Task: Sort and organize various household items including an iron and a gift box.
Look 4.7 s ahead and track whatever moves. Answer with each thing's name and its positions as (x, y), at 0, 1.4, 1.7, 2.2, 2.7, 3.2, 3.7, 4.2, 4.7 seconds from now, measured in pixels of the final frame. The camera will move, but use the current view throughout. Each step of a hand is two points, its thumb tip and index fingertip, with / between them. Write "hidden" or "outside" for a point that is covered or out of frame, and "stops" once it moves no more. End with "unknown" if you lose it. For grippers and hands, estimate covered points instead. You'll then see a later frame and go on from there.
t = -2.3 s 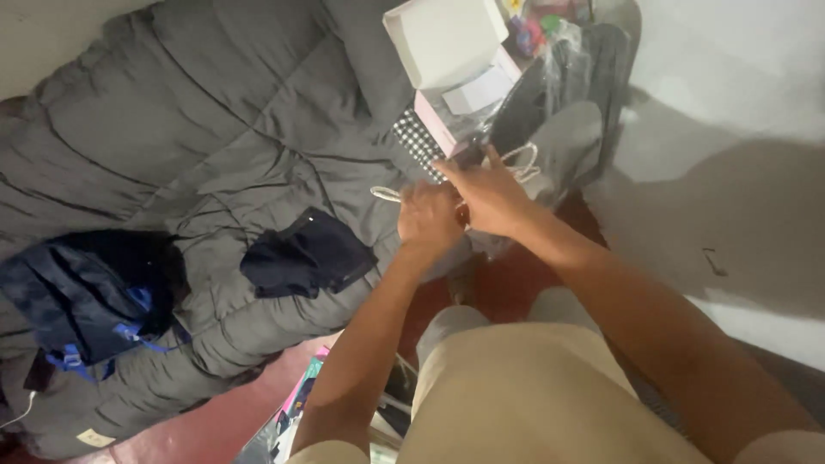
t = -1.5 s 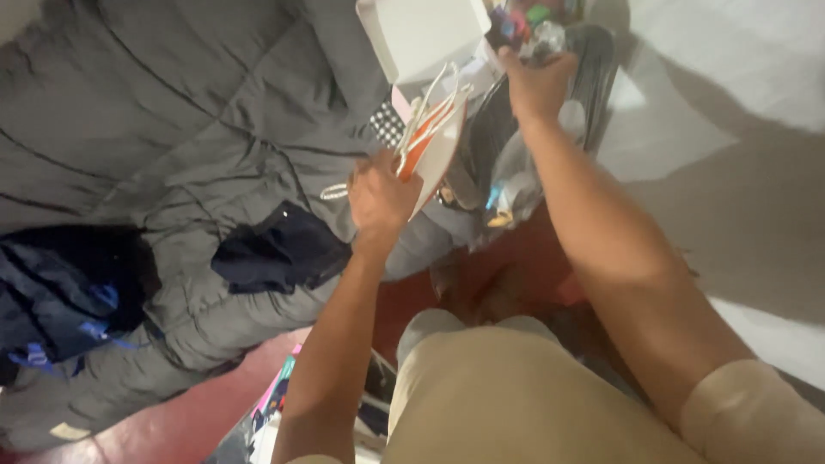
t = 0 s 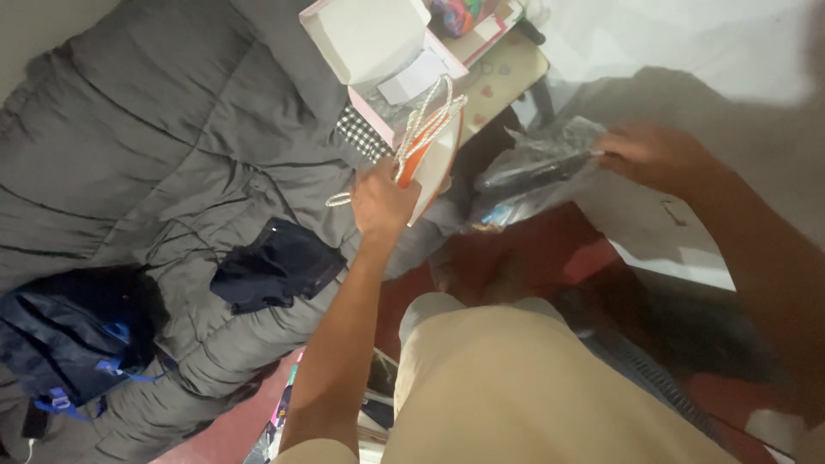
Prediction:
orange and white iron with cord: (428, 157) (432, 156) (440, 152) (454, 154) (461, 154) (464, 150) (459, 151) (482, 160) (515, 209)
black round item in clear plastic bag: (535, 174) (599, 130) (616, 124) (612, 122) (603, 140) (567, 175) (554, 182) (565, 185) (608, 225)
left hand: (410, 182)/(397, 167) (425, 175)/(403, 174) (426, 173)/(404, 173) (440, 176)/(418, 168) (446, 174)/(424, 160) (448, 169)/(430, 160) (442, 170)/(425, 163) (467, 174)/(453, 151) (500, 223)/(481, 203)
right hand: (600, 169)/(599, 156) (646, 78)/(651, 86) (680, 62)/(688, 71) (682, 73)/(692, 71) (657, 112)/(666, 111) (622, 171)/(630, 176) (623, 176)/(622, 172) (633, 177)/(631, 166) (681, 215)/(677, 196)

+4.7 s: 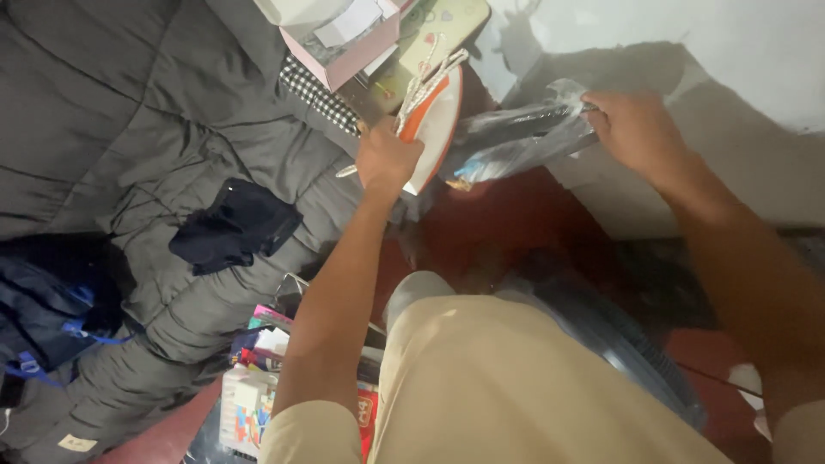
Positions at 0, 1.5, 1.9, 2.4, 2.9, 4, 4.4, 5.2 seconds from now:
orange and white iron with cord: (429, 126) (417, 144) (400, 134) (383, 135) (380, 117) (390, 117) (405, 118) (388, 108)
black round item in clear plastic bag: (522, 138) (535, 146) (529, 106) (525, 67) (539, 40) (542, 42) (544, 36) (554, 23)
left hand: (414, 141)/(397, 124) (404, 160)/(390, 145) (386, 153)/(368, 138) (371, 153)/(353, 145) (366, 137)/(344, 121) (377, 136)/(358, 119) (392, 136)/(375, 118) (376, 125)/(362, 110)
right hand: (586, 116)/(583, 100) (571, 116)/(577, 92) (573, 61)/(576, 35) (570, 20)/outside outside outside (587, 2)/outside (427, 108)/(421, 94)

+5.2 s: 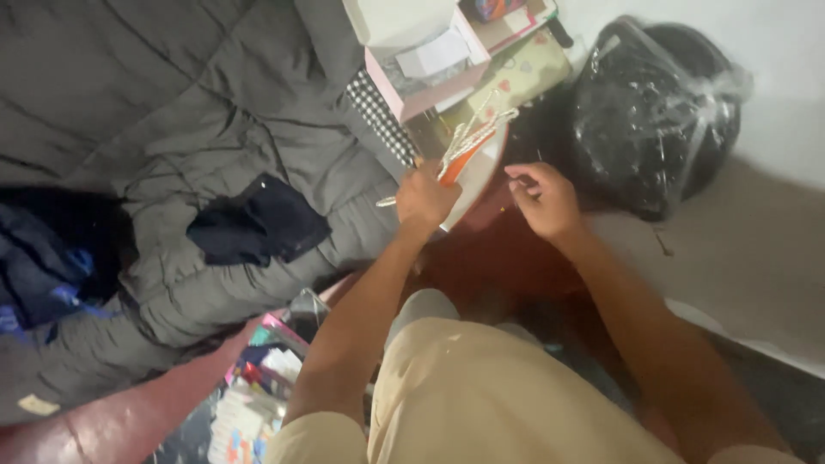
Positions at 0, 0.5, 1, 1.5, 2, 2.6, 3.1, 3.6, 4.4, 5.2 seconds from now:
orange and white iron with cord: (468, 169) (433, 33) (448, 44) (520, 82) (530, 67) (526, 69) (527, 60) (519, 58) stops
pink gift box with lid: (419, 54) (419, 54) (419, 54) (419, 54) (419, 54) (419, 54) (419, 54) (419, 54) (416, 38) (388, 53)
left hand: (452, 184)/(439, 163) (408, 48)/(397, 24) (421, 51)/(423, 33) (509, 95)/(497, 88) (521, 84)/(516, 76) (518, 84)/(514, 73) (523, 87)/(519, 60) (514, 86)/(512, 53) (360, 53)/(346, 47) (321, 46)/(314, 27)
right hand: (513, 186)/(510, 170) (476, 153)/(475, 141) (479, 133)/(480, 123) (534, 135)/(535, 130) (520, 117)/(530, 108) (514, 98)/(524, 79) (513, 92)/(521, 71) (515, 100)/(526, 80) (451, 98)/(455, 87) (481, 51)/(479, 48)

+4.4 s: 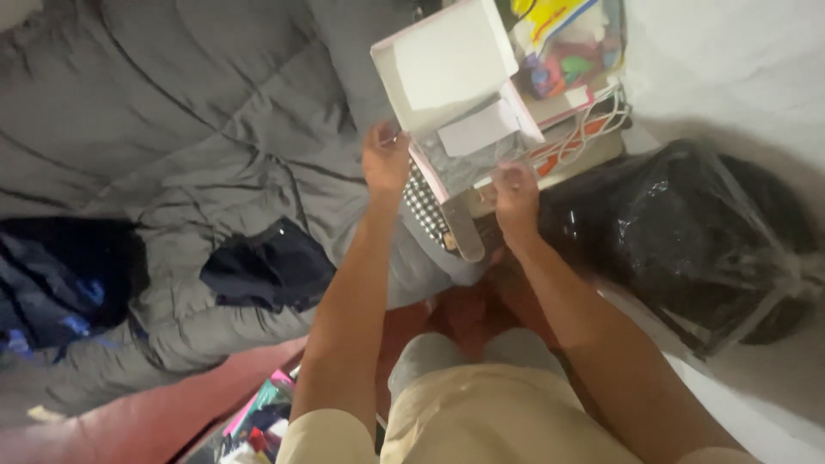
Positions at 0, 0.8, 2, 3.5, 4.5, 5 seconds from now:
pink gift box with lid: (462, 106) (428, 115) (438, 144) (447, 168) (447, 159) (437, 154)
left hand: (402, 130)/(386, 118) (358, 115)/(353, 92) (368, 154)/(371, 143) (360, 157)/(360, 168) (353, 138)/(360, 162) (349, 136)/(364, 138)
right hand: (493, 177)/(498, 163) (535, 143)/(533, 135) (502, 118)/(496, 121) (503, 113)/(495, 120) (511, 114)/(507, 113) (488, 126)/(488, 116)

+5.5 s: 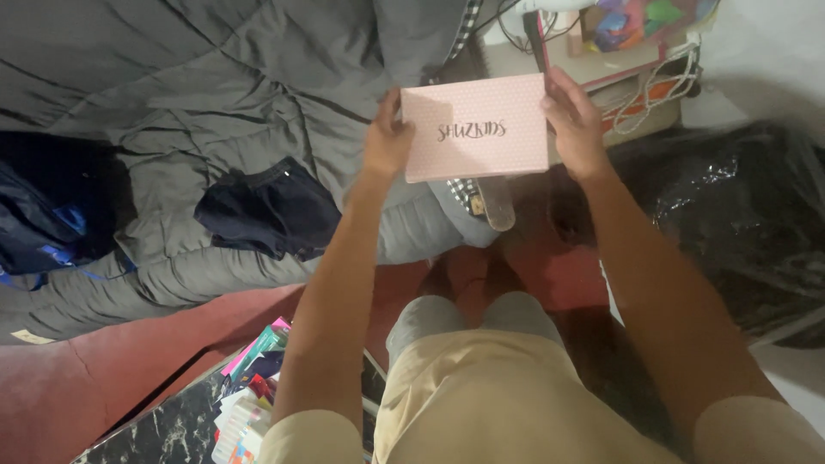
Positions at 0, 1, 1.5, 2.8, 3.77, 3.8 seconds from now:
pink gift box with lid: (474, 128) (482, 117) (484, 107) (489, 127) (509, 89) (516, 90)
left hand: (411, 126)/(397, 88) (439, 166)/(402, 140) (418, 128)/(404, 132) (431, 156)/(421, 139) (458, 148)/(454, 139) (468, 150)/(464, 140)
right hand: (548, 102)/(546, 75) (552, 148)/(555, 130) (537, 129)/(557, 98) (561, 141)/(550, 136) (595, 145)/(593, 130) (594, 143)/(592, 127)

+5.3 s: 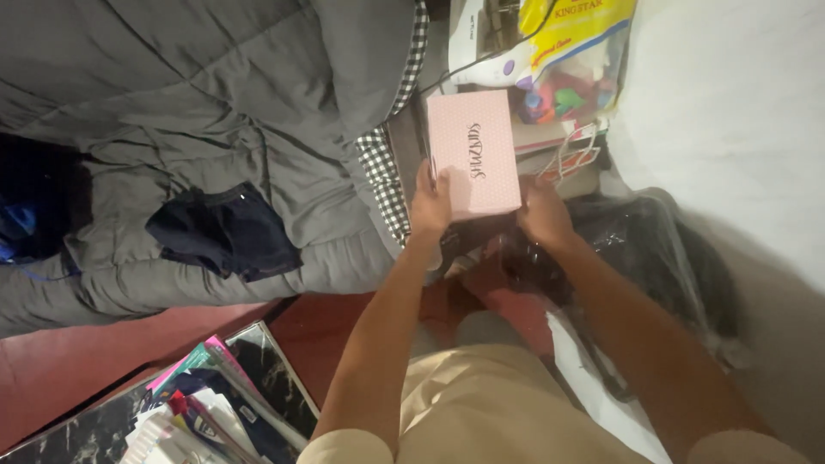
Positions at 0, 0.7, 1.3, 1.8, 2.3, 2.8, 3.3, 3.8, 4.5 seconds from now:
left hand: (446, 172)/(425, 161) (445, 180)/(425, 169) (425, 152)/(402, 127) (315, 8)/outside outside outside outside unknown
right hand: (520, 198)/(514, 182) (494, 180)/(505, 146) (471, 143)/(484, 108) (340, 18)/outside outside outside outside outside outside

